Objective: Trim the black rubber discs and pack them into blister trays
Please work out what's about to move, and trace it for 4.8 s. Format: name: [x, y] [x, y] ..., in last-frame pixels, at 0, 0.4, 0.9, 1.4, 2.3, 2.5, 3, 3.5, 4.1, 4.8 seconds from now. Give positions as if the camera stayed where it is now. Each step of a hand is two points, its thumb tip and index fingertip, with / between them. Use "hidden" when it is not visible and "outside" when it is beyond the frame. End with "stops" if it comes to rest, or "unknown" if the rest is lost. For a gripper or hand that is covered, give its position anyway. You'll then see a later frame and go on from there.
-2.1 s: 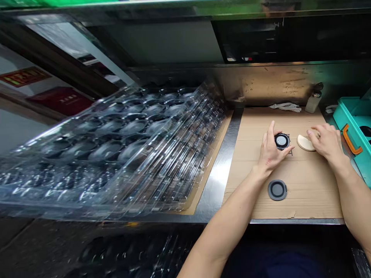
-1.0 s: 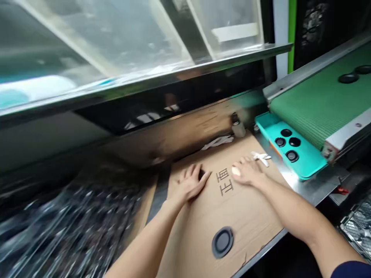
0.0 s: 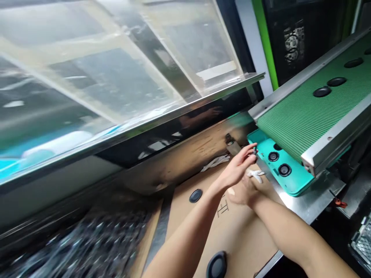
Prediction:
black rubber disc: [253, 151] [212, 201] [213, 203] [210, 205] [213, 203] [211, 204] [207, 206] [202, 207] [204, 207] [214, 213]
cream half-round sponge: [231, 191] [229, 180] [212, 191] [215, 194] [219, 197] [214, 197] [212, 202] [241, 179] [239, 180] [236, 181]
small white cloth: [256, 175] [256, 175] [256, 175] [256, 175] [256, 175] [256, 175] [256, 175] [236, 183] [202, 196] [212, 207]
left hand: [252, 156]/[257, 148] [204, 197]/[214, 191] [203, 193]/[213, 192] [205, 194]/[209, 195] [206, 195]/[214, 193] [204, 195]/[214, 192] [204, 196]/[214, 191] [189, 203]/[200, 195] [198, 203]/[210, 198] [205, 198]/[223, 204]
right hand: [229, 191]/[231, 184] [223, 186]/[223, 176] [207, 208]/[206, 198] [211, 204]/[211, 195] [216, 210]/[213, 206] [211, 209]/[209, 203] [209, 212]/[208, 204] [239, 171]/[243, 165] [210, 191]/[220, 189] [214, 204]/[219, 208]

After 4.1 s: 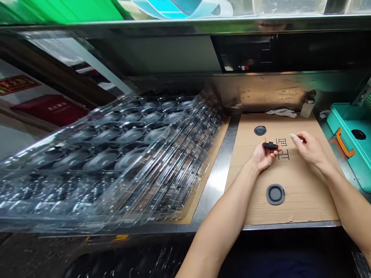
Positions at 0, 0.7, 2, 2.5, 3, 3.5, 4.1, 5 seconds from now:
black rubber disc: [270, 146] [282, 156] [276, 179] [277, 196] [275, 209] [274, 206] [277, 199] [257, 197]
small white cloth: [294, 137] [291, 150] [313, 138] [312, 138] [314, 137] [314, 137] [312, 139] hidden
left hand: [266, 140]/[281, 143] [279, 140]/[291, 155] [276, 166]/[270, 178] [273, 185]/[275, 183] [266, 212]/[273, 216] [268, 210]/[273, 209] [282, 200]/[277, 181] [356, 171]/[361, 165]
right hand: [292, 137]/[294, 141] [285, 149]/[284, 155] [313, 138]/[314, 137] stops

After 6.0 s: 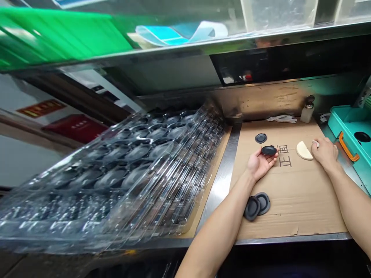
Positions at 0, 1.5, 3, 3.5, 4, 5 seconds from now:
black rubber disc: [268, 151] [274, 150] [279, 159] [280, 159] [281, 159] [274, 151]
cream half-round sponge: [304, 151] [304, 151] [304, 151] [304, 151] [304, 151] [293, 144]
small white cloth: [317, 144] [313, 100] [290, 155] [290, 154] [288, 154] [329, 151]
left hand: [263, 146]/[274, 146] [268, 142]/[276, 145] [278, 151]/[285, 152] [279, 153]/[286, 152] [280, 154]/[287, 152] [269, 150]/[274, 144]
right hand: [315, 143]/[314, 142] [314, 100]/[314, 99] [286, 153]/[287, 154] [286, 154]/[286, 155] [287, 153]/[287, 154] [290, 149]/[291, 145]

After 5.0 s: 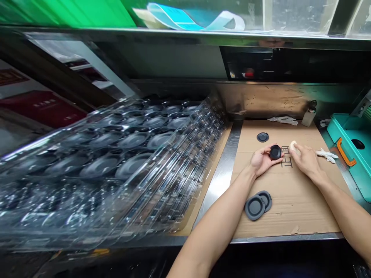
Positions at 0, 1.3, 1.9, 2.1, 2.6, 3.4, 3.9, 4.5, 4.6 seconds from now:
black rubber disc: [275, 152] [273, 150] [275, 154] [279, 160] [276, 156] [275, 155] [270, 152] stops
cream half-round sponge: [294, 146] [283, 150] [291, 155] [291, 155] [291, 155] [291, 155] [291, 157] [281, 152] [282, 151]
small white cloth: [328, 155] hidden [285, 149] [281, 151] hidden hidden hidden [320, 171] [320, 171]
left hand: [271, 151]/[276, 145] [272, 147]/[279, 146] [271, 146]/[280, 148] [276, 151]/[282, 153] [272, 149]/[282, 150] [275, 149]/[284, 152] [264, 145]/[276, 145] [265, 145]/[271, 144] [265, 145]/[271, 143]
right hand: [290, 151]/[291, 147] [286, 158]/[285, 154] [294, 148]/[292, 148] [281, 152]/[279, 153] [301, 153]/[301, 153] [276, 157]/[274, 159] [294, 160]/[294, 163] [286, 156]/[280, 153] [287, 155]/[281, 152]

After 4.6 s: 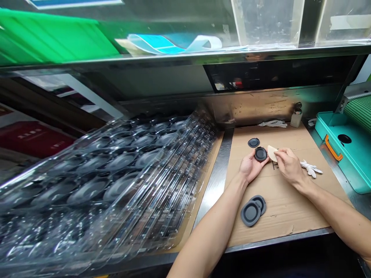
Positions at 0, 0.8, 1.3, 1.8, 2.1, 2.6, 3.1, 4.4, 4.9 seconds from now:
black rubber disc: [261, 154] [265, 155] [263, 156] [259, 159] [258, 160] [258, 159] [260, 160] [253, 143] hidden
cream half-round sponge: [272, 153] [284, 158] [284, 158] [284, 158] [284, 158] [278, 154] [272, 156] [281, 155] [281, 155]
small white cloth: [311, 168] [305, 161] [303, 157] [300, 155] [299, 154] [304, 159] [304, 159] [299, 158] [299, 159]
left hand: [256, 149]/[262, 146] [272, 162]/[261, 142] [268, 159]/[259, 145] [259, 153]/[262, 157] [258, 157]/[260, 158] [259, 156]/[258, 155] [256, 153]/[259, 151] [252, 150]/[256, 133] [288, 131]/[288, 122]
right hand: [277, 157]/[272, 154] [289, 153]/[291, 152] [301, 158]/[301, 155] [297, 153]/[298, 152] [297, 153]/[298, 152] [277, 160]/[277, 155] [271, 163]/[269, 160] [301, 145]/[298, 149] [298, 145]/[295, 149]

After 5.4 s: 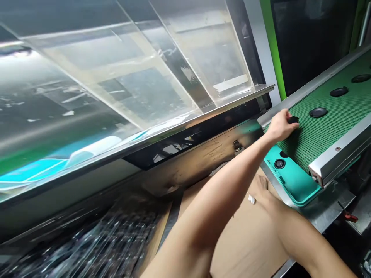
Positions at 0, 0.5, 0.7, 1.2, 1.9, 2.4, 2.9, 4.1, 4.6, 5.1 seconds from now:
black rubber disc: [293, 120] [215, 211] [223, 210] [223, 204] [230, 203] [233, 204] [233, 212] [220, 209] [222, 206] [218, 205]
small white cloth: [245, 188] [241, 182] [219, 204] [212, 243] [213, 206] [210, 207] hidden [243, 189] [250, 189] [250, 189]
left hand: [300, 127]/[291, 121] [208, 199]/[218, 201] [210, 204]/[221, 203] [210, 206]/[218, 202] [210, 206]/[218, 198] [214, 205]/[221, 205] [215, 206]/[227, 212] [204, 210]/[216, 202] [201, 212]/[218, 201] [197, 211]/[206, 206]

